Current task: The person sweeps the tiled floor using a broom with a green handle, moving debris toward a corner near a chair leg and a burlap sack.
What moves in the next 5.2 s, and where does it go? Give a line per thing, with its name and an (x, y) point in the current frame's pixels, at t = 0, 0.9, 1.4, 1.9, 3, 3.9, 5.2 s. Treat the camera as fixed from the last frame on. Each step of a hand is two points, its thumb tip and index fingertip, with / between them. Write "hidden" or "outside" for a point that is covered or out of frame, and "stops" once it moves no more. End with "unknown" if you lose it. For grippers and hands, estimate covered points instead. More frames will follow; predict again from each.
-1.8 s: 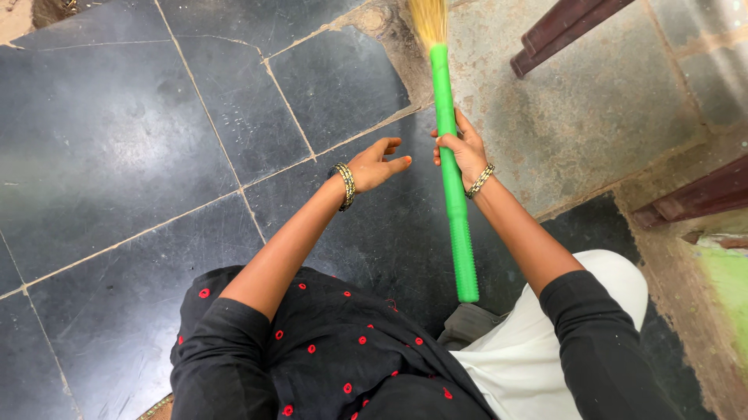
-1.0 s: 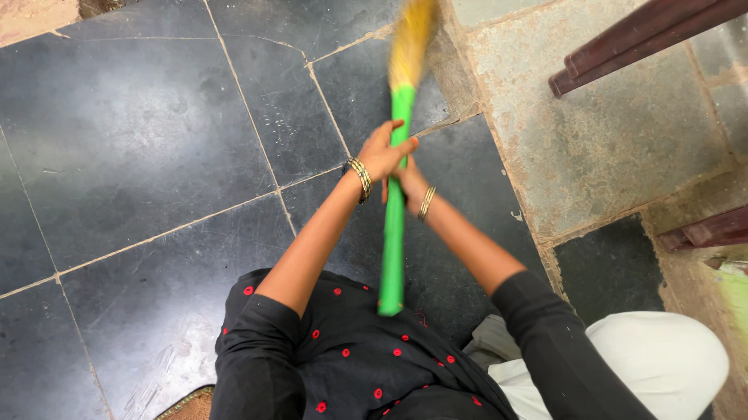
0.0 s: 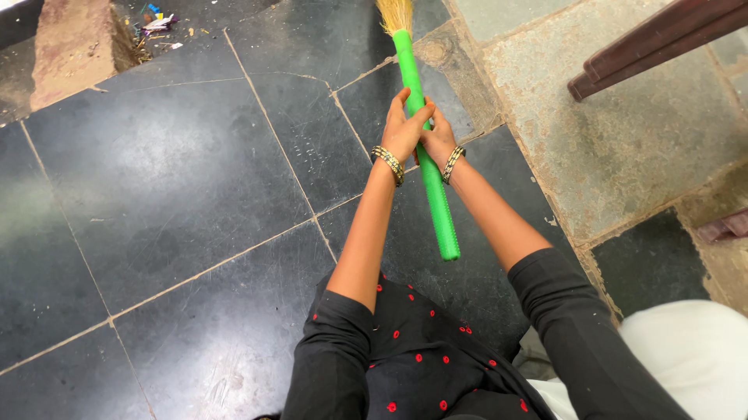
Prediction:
grass broom with green handle: (408, 63) (572, 57) (482, 10) outside outside outside (394, 36)
left hand: (430, 108)/(405, 93) (512, 96)/(500, 90) (469, 83)/(459, 79) (475, 97)/(466, 87) (491, 102)/(480, 91) (431, 92)/(407, 81) (388, 122)/(360, 119)
right hand: (412, 130)/(426, 97) (535, 67)/(565, 63) (490, 87)/(500, 48) (501, 60)/(540, 34) (492, 83)/(509, 40) (424, 74)/(428, 30) (383, 108)/(381, 91)

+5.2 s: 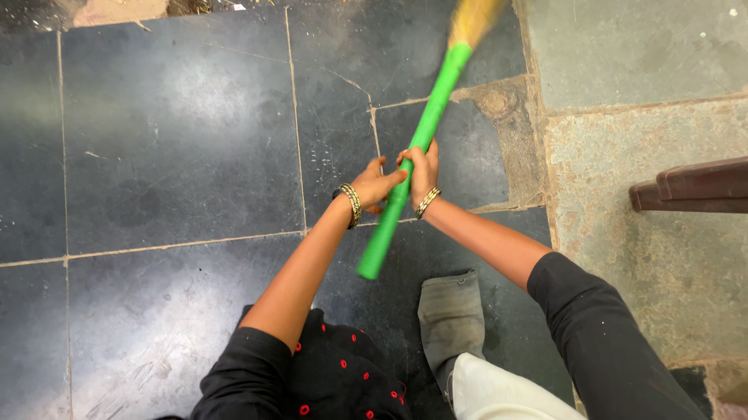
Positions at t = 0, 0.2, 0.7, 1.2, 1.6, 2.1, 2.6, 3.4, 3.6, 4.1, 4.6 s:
grass broom with green handle: (448, 77) (440, 104) (380, 92) (302, 53) (438, 61) (573, 98) (669, 138) (582, 68) (653, 84) (692, 110) (667, 101)
left hand: (407, 170)/(381, 151) (403, 186)/(384, 188) (328, 165)/(325, 185) (307, 121)/(303, 141) (414, 139)/(416, 159) (492, 194)/(481, 193) (490, 195)/(480, 179) (489, 158)/(483, 128) (492, 157)/(493, 120) (483, 174)/(496, 127) (479, 164)/(495, 132)
right hand: (409, 149)/(415, 129) (401, 159)/(404, 154) (395, 152)/(381, 160) (414, 147)/(400, 150) (443, 124)/(432, 120) (511, 142)/(516, 141) (587, 159)/(609, 166) (527, 142)/(558, 126) (560, 140)/(600, 135) (601, 135)/(647, 139) (590, 130)/(630, 130)

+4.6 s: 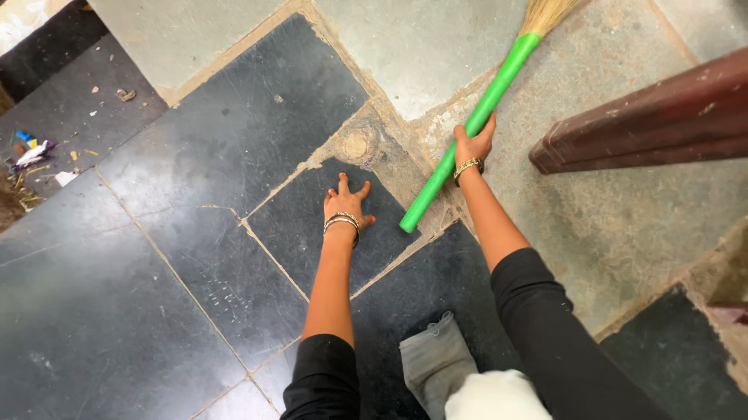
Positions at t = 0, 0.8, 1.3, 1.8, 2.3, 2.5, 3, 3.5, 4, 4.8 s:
grass broom with green handle: (511, 66) (509, 63) (509, 63) (601, 4) outside outside outside (466, 4) (421, 33) outside
left hand: (371, 224)/(369, 182) (365, 187)/(342, 155) (416, 144)/(410, 120) (496, 121)/(488, 123) (497, 97)/(487, 104) (495, 92)/(481, 94) (453, 90)/(444, 87) (438, 94)/(427, 92) (366, 109)/(375, 111) (348, 114)/(353, 110)
right hand: (458, 126)/(494, 107) (467, 110)/(492, 101) (464, 111)/(496, 107) (525, 63)/(560, 64) (537, 46)/(573, 24) (529, 42)/(564, 5) outside (447, 80)/(475, 50) (406, 113)/(430, 76) (363, 64)/(390, 26)

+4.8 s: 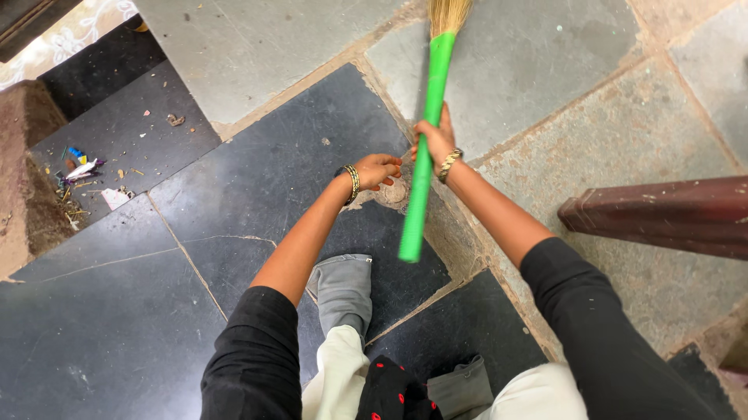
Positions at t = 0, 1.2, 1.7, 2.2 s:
grass broom with green handle: (438, 68) (380, 36) (278, 53) (265, 86)
left hand: (397, 170)/(399, 163) (342, 131)/(372, 147) (323, 141)/(352, 153) (295, 159)/(322, 164)
right hand: (418, 129)/(444, 95) (380, 123)/(390, 94) (347, 158)/(339, 103) (315, 172)/(308, 117)

